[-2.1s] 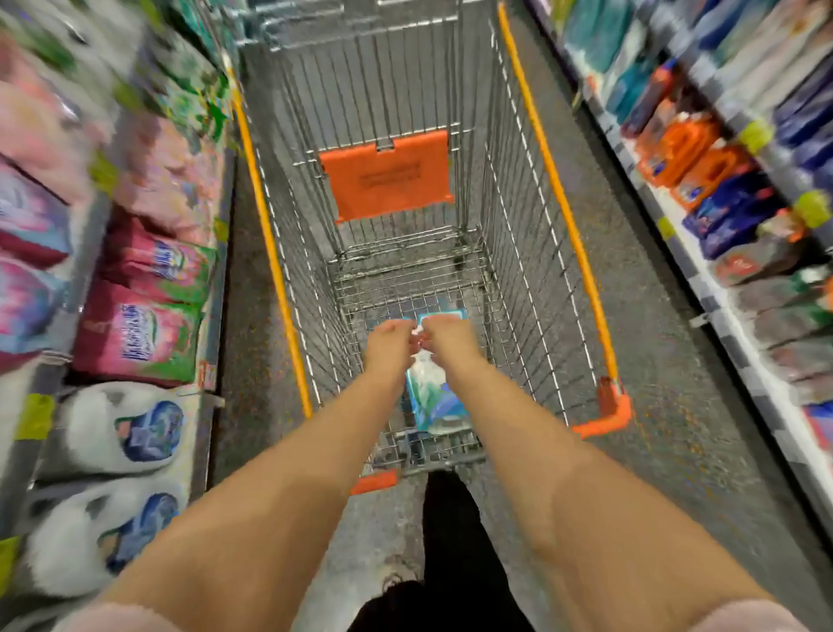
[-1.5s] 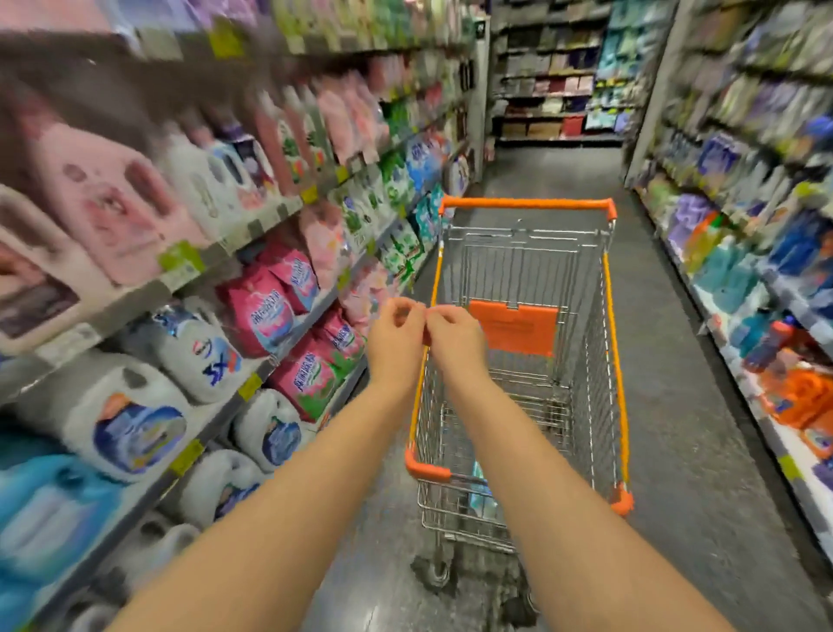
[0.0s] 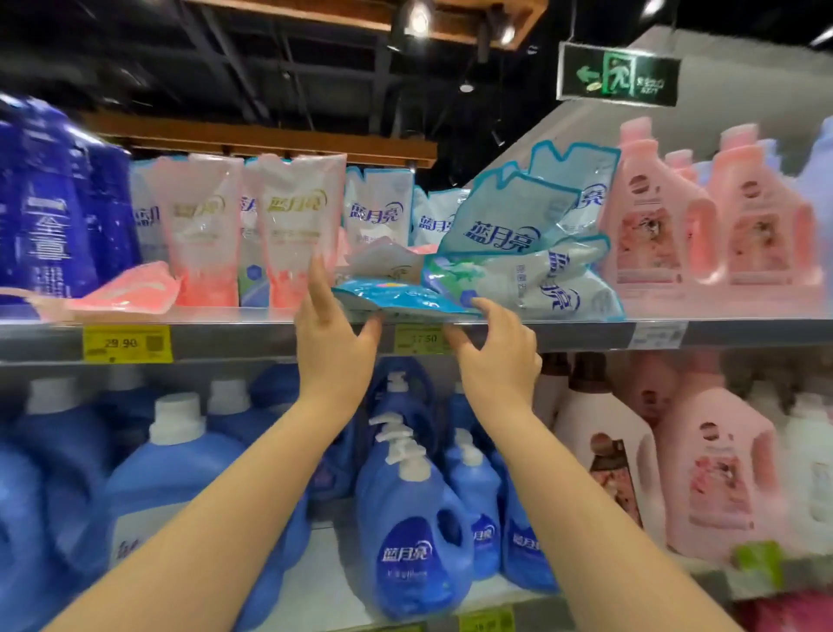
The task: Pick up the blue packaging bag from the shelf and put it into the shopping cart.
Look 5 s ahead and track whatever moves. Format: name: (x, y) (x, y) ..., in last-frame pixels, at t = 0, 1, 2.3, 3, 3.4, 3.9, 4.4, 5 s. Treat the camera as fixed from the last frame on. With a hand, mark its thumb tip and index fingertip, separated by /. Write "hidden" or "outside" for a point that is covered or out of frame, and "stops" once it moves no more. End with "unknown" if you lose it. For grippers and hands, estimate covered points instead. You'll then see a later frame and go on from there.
blue-edged white detergent pouch: (401, 300) (311, 136) hidden hidden hidden hidden hidden hidden
left hand: (379, 311)/(314, 250) (309, 153)/(220, 95) unknown
right hand: (452, 320)/(477, 294) outside/(357, 25) unknown

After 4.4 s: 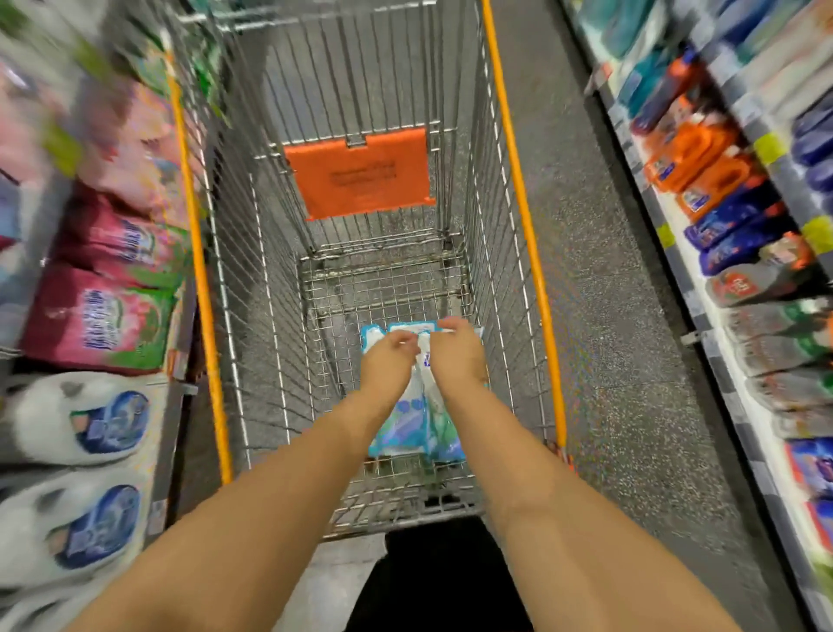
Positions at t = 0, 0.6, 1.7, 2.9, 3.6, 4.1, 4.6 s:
left hand: (413, 342)/(420, 340) (357, 398)/(412, 420) unknown
right hand: (438, 337)/(435, 320) (427, 360)/(395, 312) unknown

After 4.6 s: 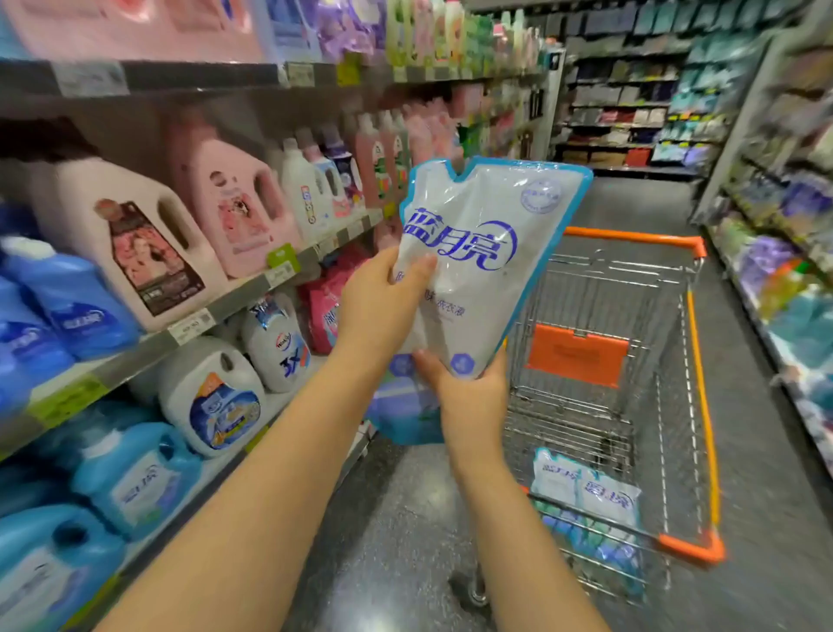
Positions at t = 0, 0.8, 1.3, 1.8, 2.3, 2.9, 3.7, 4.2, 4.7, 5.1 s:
blue-edged white detergent pouch: (458, 293) (577, 411) (524, 486) (517, 496) stops
left hand: (442, 250)/(439, 262) (580, 410)/(558, 384) (528, 492)/(511, 480) (535, 457)/(532, 457) (505, 343)/(516, 343) (279, 186)/(291, 200) outside outside outside outside
right hand: (406, 353)/(460, 324) (577, 419)/(581, 410) (530, 503)/(528, 487) (544, 461)/(544, 462) (504, 345)/(501, 340) (298, 198)/(303, 196) outside outside outside outside

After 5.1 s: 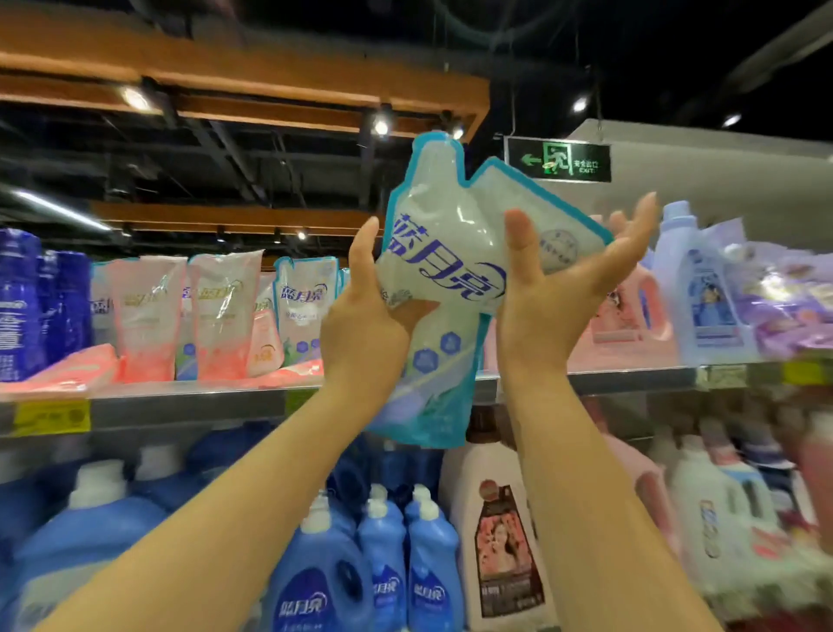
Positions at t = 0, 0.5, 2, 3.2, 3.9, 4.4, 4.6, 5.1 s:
blue-edged white detergent pouch: (449, 287) outside hidden hidden hidden hidden hidden hidden
blue-edged white detergent pouch: (454, 321) (454, 321) (454, 321) (454, 321) (454, 321) (454, 321) (460, 307) (450, 304)
left hand: (432, 290)/(370, 213) outside/(732, 417) unknown
right hand: (506, 207)/(638, 199) outside unknown

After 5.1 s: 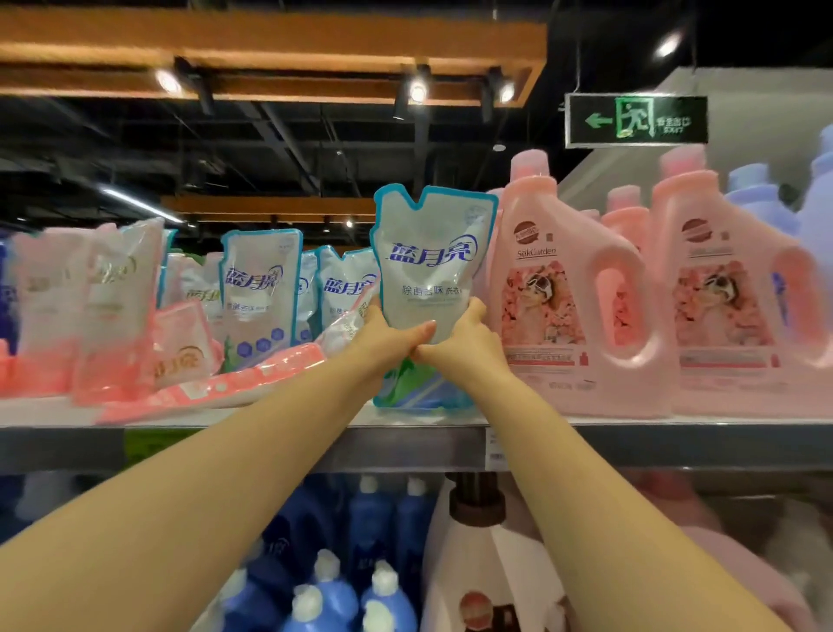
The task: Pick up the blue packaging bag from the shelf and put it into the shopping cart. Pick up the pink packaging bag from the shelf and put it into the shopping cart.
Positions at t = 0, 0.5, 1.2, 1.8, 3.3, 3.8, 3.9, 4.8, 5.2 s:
blue-edged white detergent pouch: (429, 293) (211, 142) hidden hidden hidden hidden hidden hidden hidden
blue-edged white detergent pouch: hidden hidden (414, 320) (414, 320) (414, 320) (414, 320) (414, 320) (419, 307) (425, 306)
left hand: (433, 324)/(397, 296) (347, 225)/(322, 182) unknown
right hand: (413, 345)/(468, 304) (312, 270)/(368, 161) unknown

